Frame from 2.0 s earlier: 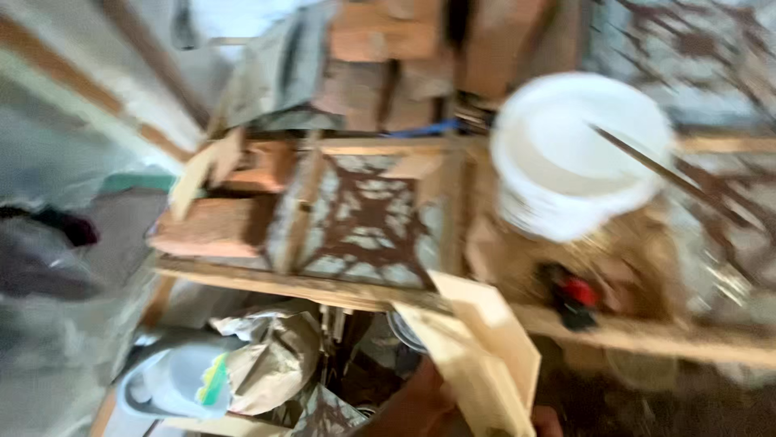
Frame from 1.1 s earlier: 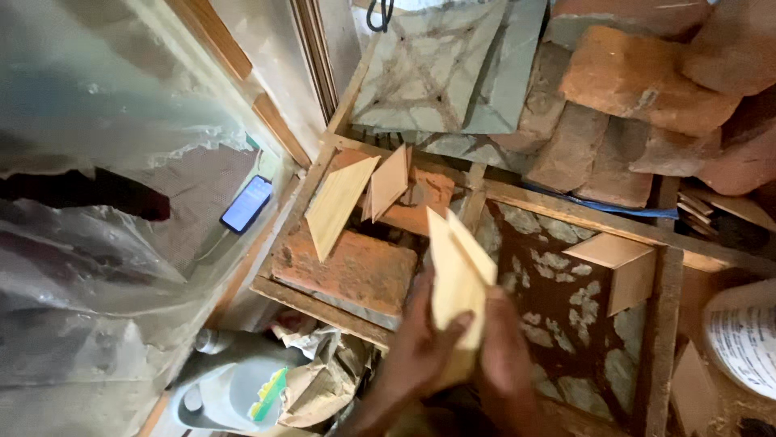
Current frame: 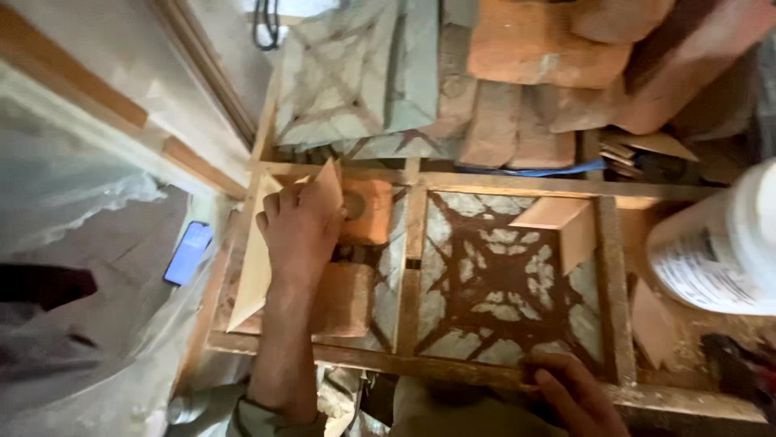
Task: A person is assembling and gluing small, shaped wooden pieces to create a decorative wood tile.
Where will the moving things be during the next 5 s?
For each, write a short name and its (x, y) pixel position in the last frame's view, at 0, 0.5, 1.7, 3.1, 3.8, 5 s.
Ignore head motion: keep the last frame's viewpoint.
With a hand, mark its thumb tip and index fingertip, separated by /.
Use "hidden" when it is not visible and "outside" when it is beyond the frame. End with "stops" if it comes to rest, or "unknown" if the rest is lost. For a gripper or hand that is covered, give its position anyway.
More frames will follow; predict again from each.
tan diamond wood piece: (325, 188) (397, 214) (501, 321) (384, 354) (405, 343) (653, 389)
left hand: (338, 213)/(315, 188) (408, 238)/(366, 176) (473, 341)/(484, 312) (358, 377)/(356, 343) (376, 363)/(376, 335) (641, 401)/(609, 364)
right hand: (543, 374)/(530, 364) (559, 382)/(542, 368) (592, 316)/(590, 297) (452, 319)/(459, 306) (427, 342)/(439, 303) outside

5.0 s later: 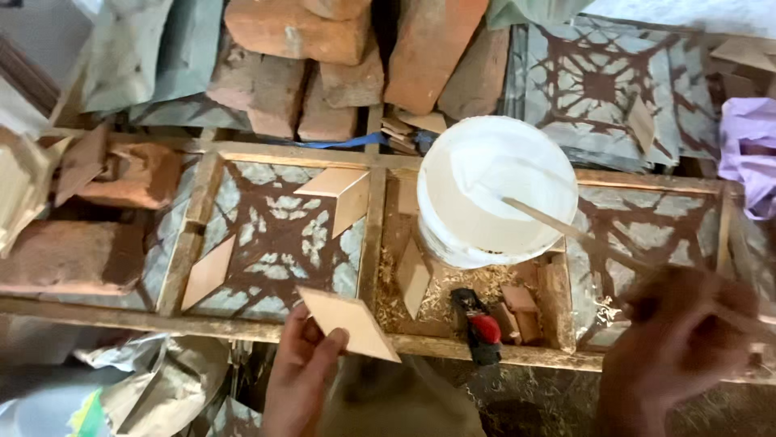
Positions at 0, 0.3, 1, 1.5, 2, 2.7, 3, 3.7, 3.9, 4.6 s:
tan diamond wood piece: (348, 324) (361, 306) (352, 318) (356, 321) (318, 280) (227, 306) (220, 303) stops
long wooden glue stick: (612, 255) (595, 266) (440, 303) (466, 263) (562, 229) stops
left hand: (334, 335)/(324, 306) (331, 316)/(330, 292) (337, 308)/(364, 283) (340, 311)/(373, 287) (312, 297)/(307, 306) (262, 378)/(263, 375) (206, 333)/(207, 328) (188, 307)/(193, 266) (41, 239)/(41, 227) (262, 267)/(254, 245)
right hand: (669, 281)/(663, 290) (591, 312)/(609, 324) (500, 317)/(490, 332) (527, 311)/(512, 315) (449, 297)/(457, 301) (255, 305)/(255, 292) (251, 304)/(240, 283) (251, 304)/(246, 275) (288, 303)/(289, 284) (291, 301)/(291, 280)

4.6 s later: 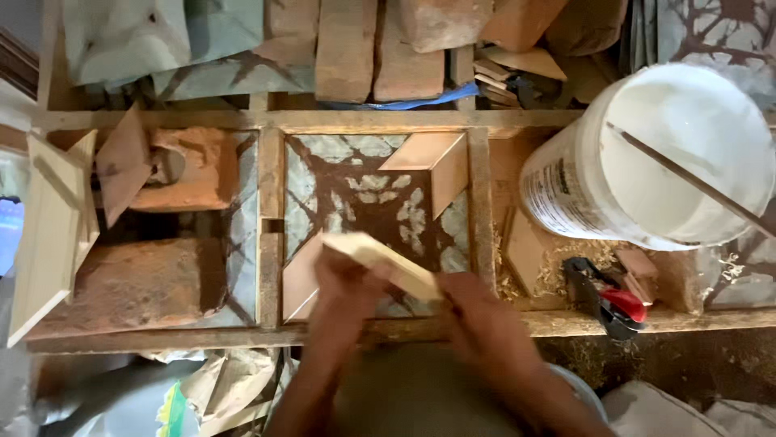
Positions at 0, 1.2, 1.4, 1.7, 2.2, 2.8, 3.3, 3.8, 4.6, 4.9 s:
pale trapezoid wood piece: (382, 265) (459, 240) (463, 242) (466, 243) (461, 247) (464, 247) (475, 263) (516, 243) (603, 278) (653, 317)
long wooden glue stick: (694, 180) (694, 180) (694, 180) (694, 180) (694, 180) (694, 180) outside (711, 242) (654, 265) (556, 297)
left hand: (396, 274)/(362, 242) (439, 262)/(429, 237) (442, 253)/(429, 228) (438, 254)/(427, 230) (437, 253)/(424, 232) (442, 243)/(432, 221) (443, 261)/(438, 238) (442, 230)/(447, 211) (526, 173)/(525, 219) (563, 175)/(559, 220)
right hand: (439, 310)/(431, 285) (457, 295)/(467, 268) (462, 297)/(471, 272) (521, 287)/(520, 272) (509, 290)/(507, 274) (531, 288)/(530, 271) outside outside (760, 293)/(742, 311) (659, 287)/(650, 302)

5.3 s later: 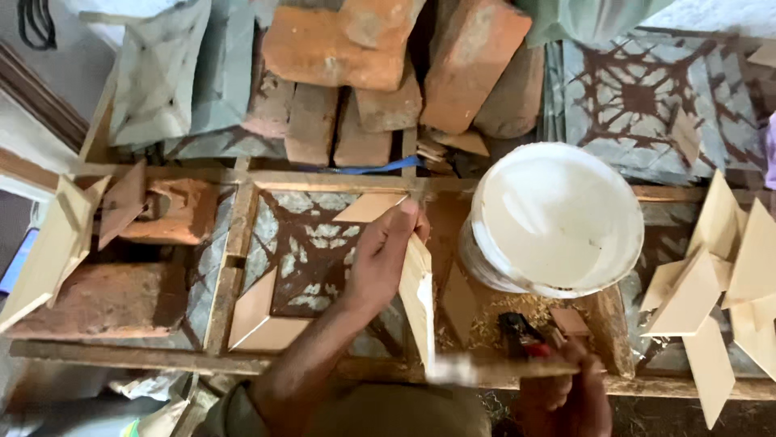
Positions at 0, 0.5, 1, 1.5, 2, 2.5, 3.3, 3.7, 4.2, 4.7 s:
pale trapezoid wood piece: (418, 301) (444, 268) (389, 298) (394, 290) (389, 283) stops
long wooden glue stick: (512, 369) (618, 266) (527, 219) stops
left hand: (407, 212)/(420, 245) (391, 229)/(415, 241) (377, 310)/(377, 310) (376, 306)/(376, 296) (374, 266)/(375, 252) (87, 273)/(65, 251) (264, 367)/(268, 342) (284, 363)/(287, 342) (316, 379)/(307, 358) (313, 359)/(315, 347)
right hand: (594, 359)/(568, 354) (676, 321)/(646, 302) (385, 359)/(395, 317) (394, 351)/(401, 317) (391, 345)/(390, 300) (417, 361)/(409, 348) (373, 341)/(380, 321) (377, 356)/(378, 342) (398, 394)/(375, 358) (391, 335)/(387, 322)

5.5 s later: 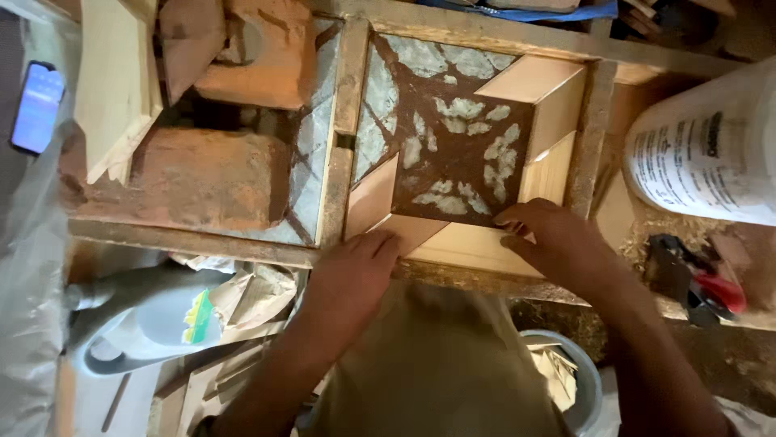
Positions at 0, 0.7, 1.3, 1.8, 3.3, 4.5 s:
pale trapezoid wood piece: (468, 249) (465, 246) (480, 253) (564, 377) (640, 375) (647, 397)
small black and red hand plane: (696, 280) (696, 280) (696, 280) (696, 280) (736, 387) outside
left hand: (382, 263)/(399, 242) (382, 271)/(395, 247) (390, 257)/(402, 225) (574, 333)/(571, 365) (648, 374)/(627, 345) (651, 386)/(635, 343)
right hand: (511, 239)/(500, 218) (531, 254)/(510, 220) (496, 242)/(486, 219) (619, 375)/(601, 361) (699, 399)/(737, 400) (735, 308)/(774, 298)

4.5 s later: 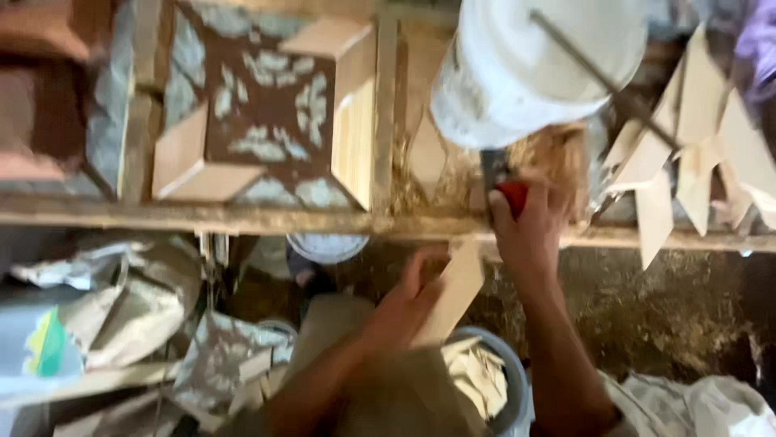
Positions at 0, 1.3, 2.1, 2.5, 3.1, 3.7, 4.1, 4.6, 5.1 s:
pale trapezoid wood piece: (451, 295) (371, 145) (416, 67) (424, 81) (400, 122) (417, 122) (415, 107) (370, 102) (292, 132)
long wooden glue stick: (604, 81) (575, 151) (468, 226) (494, 167) (451, 152) (503, 152) (459, 189) (512, 151) (570, 109)
small black and red hand plane: (504, 188) (508, 159) stops
left hand: (441, 275)/(445, 253) (356, 145)/(340, 183) (390, 60)/(413, 54) (398, 60)/(422, 58) (396, 101)/(416, 90) (425, 99)/(451, 105) (417, 82)/(455, 90) (372, 84)/(393, 73) (272, 146)/(262, 152)
right hand: (498, 192)/(523, 177) (648, 164)/(645, 176) (575, 184)/(556, 185) (591, 164)/(571, 155) (547, 138)/(536, 142) (596, 139)/(585, 138) (551, 233)/(535, 202) (568, 160)/(617, 109) (547, 167)/(541, 103)

